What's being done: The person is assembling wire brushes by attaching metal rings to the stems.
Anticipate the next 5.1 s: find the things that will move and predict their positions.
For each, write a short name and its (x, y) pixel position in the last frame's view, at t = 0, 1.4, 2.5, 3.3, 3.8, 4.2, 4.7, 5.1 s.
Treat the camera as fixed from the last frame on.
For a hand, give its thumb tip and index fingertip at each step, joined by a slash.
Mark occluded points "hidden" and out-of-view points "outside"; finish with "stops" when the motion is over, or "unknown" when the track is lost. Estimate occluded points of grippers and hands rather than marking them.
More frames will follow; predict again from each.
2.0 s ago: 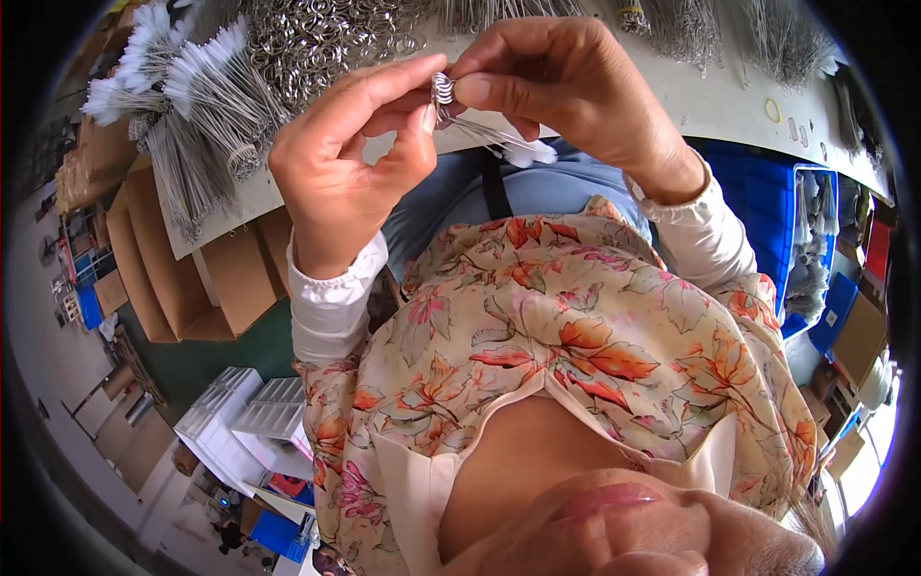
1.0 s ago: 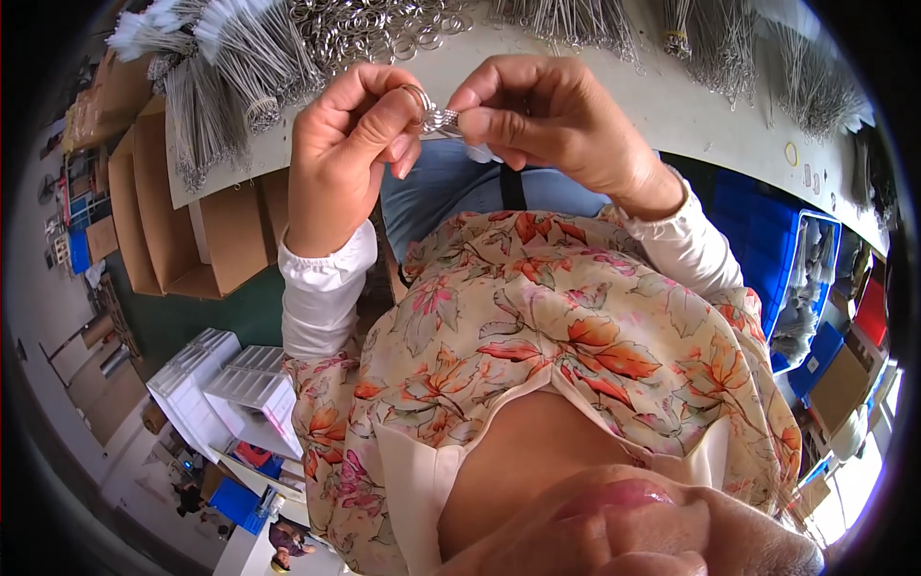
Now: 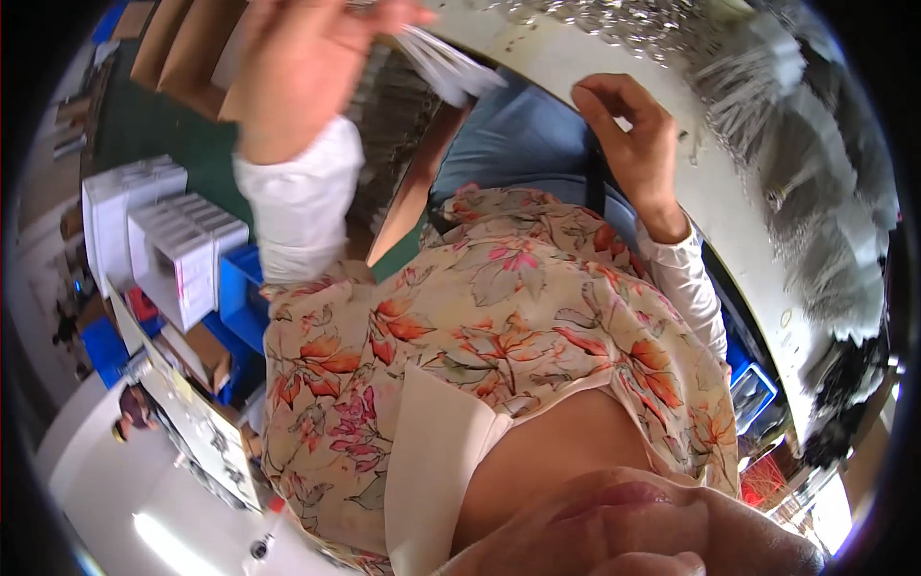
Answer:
left hand: outside (463, 114)/(453, 87) (388, 238)/(386, 237) (450, 321)/(446, 319) (426, 195)/(423, 196) unknown
right hand: (573, 99)/(580, 88) (629, 227)/(636, 229) (647, 208)/(644, 202) (654, 213)/(643, 195) (769, 88)/(771, 51) unknown

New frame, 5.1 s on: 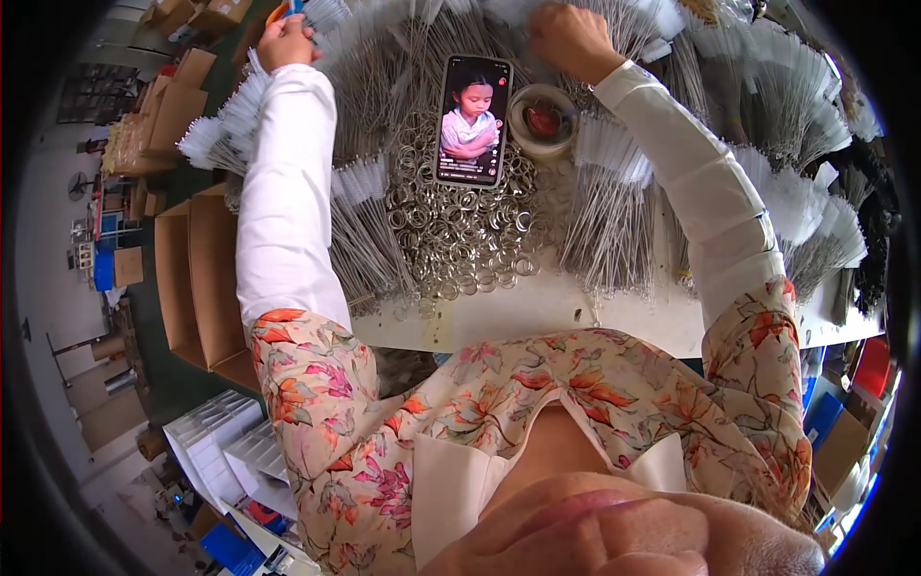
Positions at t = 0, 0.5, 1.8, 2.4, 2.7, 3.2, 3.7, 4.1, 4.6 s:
bunch of white-bristled wire brushes: hidden hidden (199, 216) (470, 276) (459, 293) (521, 228) (512, 322) (610, 284) (620, 336)
left hand: (317, 15)/(318, 21) (333, 62)/(321, 64) (128, 222)/(154, 182) (440, 263)/(470, 278) (438, 266)/(467, 286) (528, 257)/(522, 224) (523, 280)/(519, 265) (533, 325)/(448, 192) (578, 324)/(576, 306)
right hand: (543, 37)/(549, 33) outside (790, 68)/(786, 64) (787, 70)/(790, 69) (830, 108)/(808, 88) (512, 264)/(488, 245) (551, 229)/(515, 236) (562, 271)/(550, 260) (588, 325)/(580, 327)

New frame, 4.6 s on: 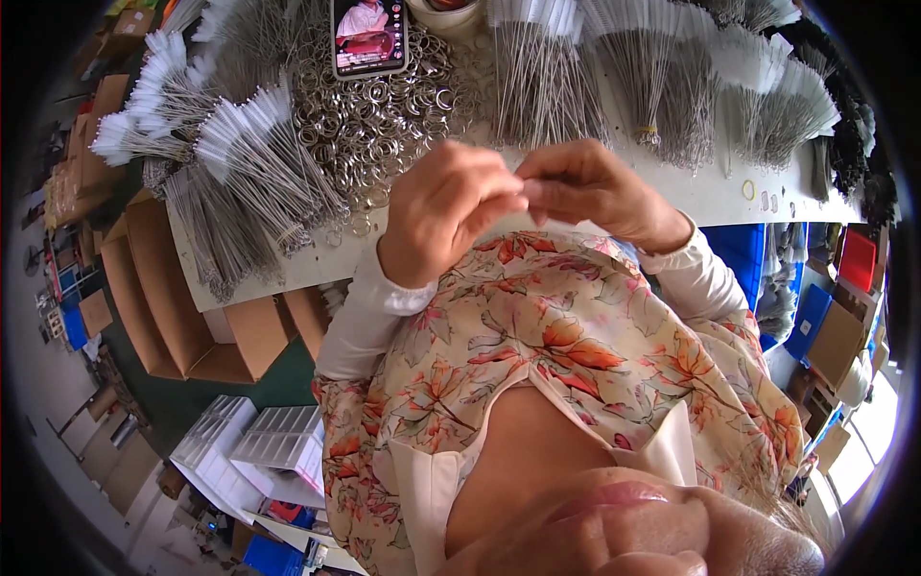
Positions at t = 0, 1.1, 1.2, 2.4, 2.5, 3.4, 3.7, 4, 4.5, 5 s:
bunch of white-bristled wire brushes: (576, 202) (668, 187) (675, 185) (639, 179) (641, 183) (677, 141) (665, 136) (652, 164) (678, 120) (700, 79)
left hand: (517, 194)/(507, 171) (460, 154)/(474, 129) (493, 173)/(508, 149) (518, 116)/(498, 130) (512, 118)/(491, 131) (514, 123)/(494, 144) (516, 119)/(500, 138) (525, 113)/(511, 127) (513, 129)/(502, 129) (464, 133)/(461, 125)
right hand: (531, 195)/(523, 200) (602, 202)/(602, 207) (607, 198)/(606, 202) (557, 118)/(563, 120) (557, 123)/(563, 123) (648, 108)/(647, 106) (639, 95)/(638, 96) (589, 91)/(596, 94) (661, 49)/(659, 48) (668, 52)/(659, 48)

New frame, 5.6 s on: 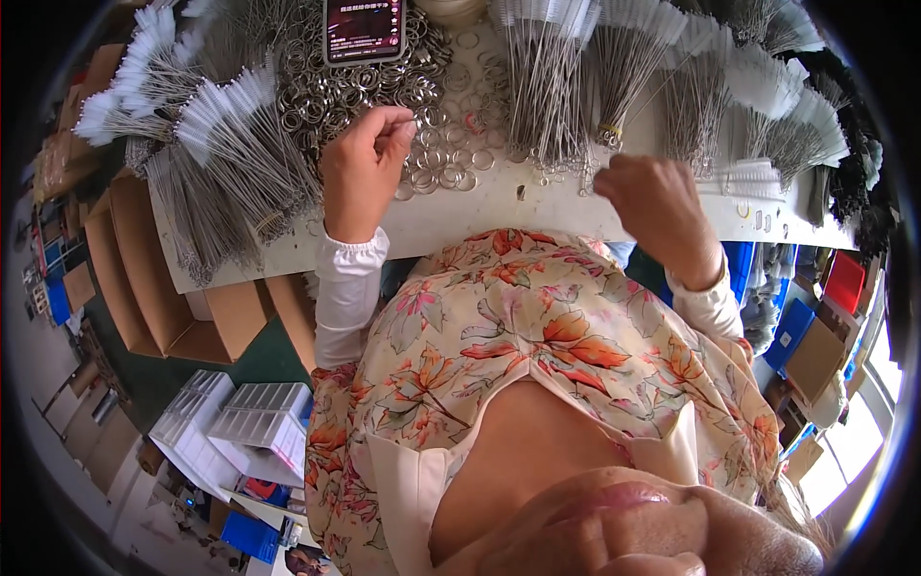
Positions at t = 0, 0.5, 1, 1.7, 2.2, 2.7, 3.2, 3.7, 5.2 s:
bunch of white-bristled wire brushes: (698, 180) (637, 210) (586, 161) (557, 173) (557, 157) (490, 143) (492, 158) (492, 162) (492, 153)
metal split ring: hidden hidden (447, 89) (475, 139) (444, 140) (445, 122) (451, 144) (442, 146) (456, 137)
left hand: (409, 126)/(404, 118) (402, 101)/(401, 85) (439, 95)/(431, 90) (458, 125)/(467, 105) (440, 153)/(446, 109) (435, 135)/(440, 88) (444, 157)/(444, 113) (436, 157)/(435, 114) (446, 145)/(453, 108)
right hand: (613, 184)/(605, 186) (558, 210)/(559, 208) (516, 140)/(512, 131) (495, 178)/(490, 166) (485, 179)/(472, 164) (471, 121)/(464, 127) (477, 154)/(467, 157) (473, 162)/(467, 156) (476, 141)/(470, 146)

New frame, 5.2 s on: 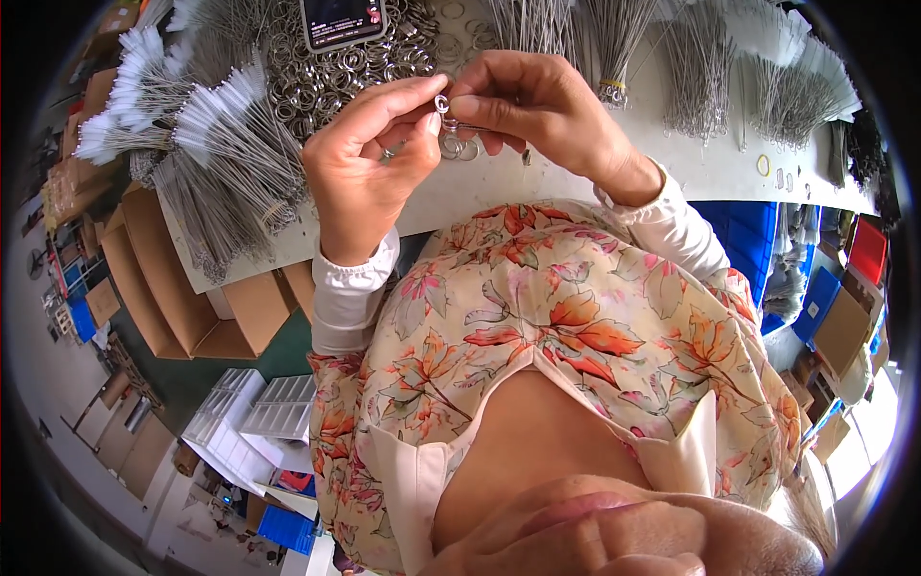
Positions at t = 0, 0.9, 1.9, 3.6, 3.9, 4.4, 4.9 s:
bunch of white-bristled wire brushes: (486, 121) (504, 169) (504, 169) (504, 169) (504, 169) (504, 169) hidden
bunch of white-bristled wire brushes: hidden hidden hidden (385, 80) (329, 181) (566, 88) (552, 157)
left hand: (431, 116)/(431, 76) (269, 119)/(257, 130) (215, 202)/(214, 207) (393, 96)/(399, 69) (326, 124)/(299, 112) (500, 139)/outside (535, 181)/(511, 151)
right hand: (459, 106)/(456, 113) (492, 120)/(490, 112) (671, 3)/(677, 9) (436, 93)/(401, 61) (449, 50)/(423, 48) (505, 77)/(492, 75) (522, 162)/(515, 170)

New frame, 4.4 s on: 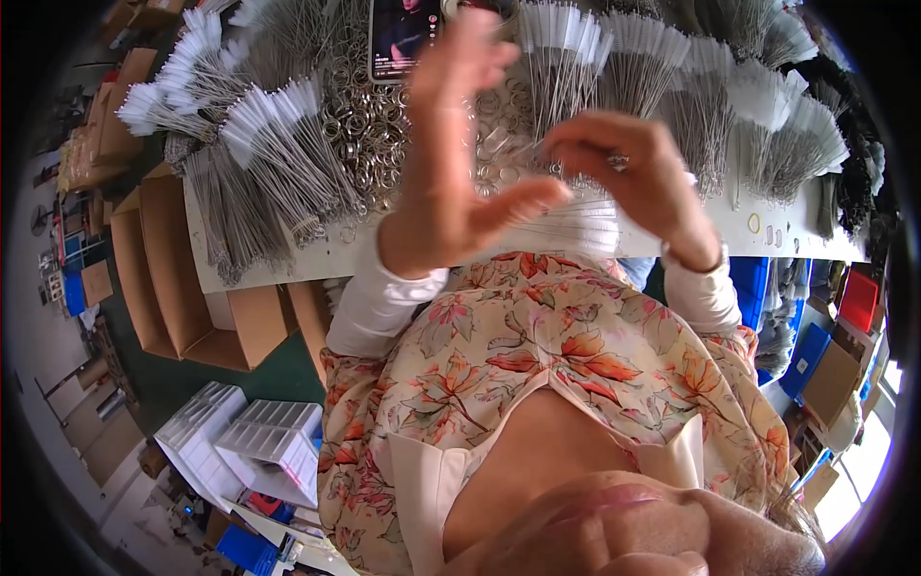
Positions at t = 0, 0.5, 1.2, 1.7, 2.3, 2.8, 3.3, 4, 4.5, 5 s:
bunch of white-bristled wire brushes: (612, 161) (594, 220) (570, 227) (549, 233) (548, 247) (555, 236) (547, 225) (478, 201) (428, 181) (454, 155)
metal split ring: hidden hidden hidden hidden hidden hidden hidden (412, 193) (368, 147) (405, 146)
left hand: (565, 200)/(484, 31) (578, 239)/(565, 211) (459, 219)/(451, 219) (486, 218)/(503, 207) (473, 234)/(497, 212) (476, 228)/(496, 204) (446, 239)/(461, 202) (403, 202)/(391, 151) (363, 160)/(356, 112) (399, 135)/(409, 111)
right hand: (563, 145)/(551, 141) (567, 222)/(558, 228) (541, 231)/(536, 228) (541, 242)/(532, 242) (534, 249)/(526, 257) (529, 251)/(526, 253) (510, 244)/(508, 234) (478, 196)/(468, 205) (407, 166)/(393, 160) (431, 143)/(420, 135)

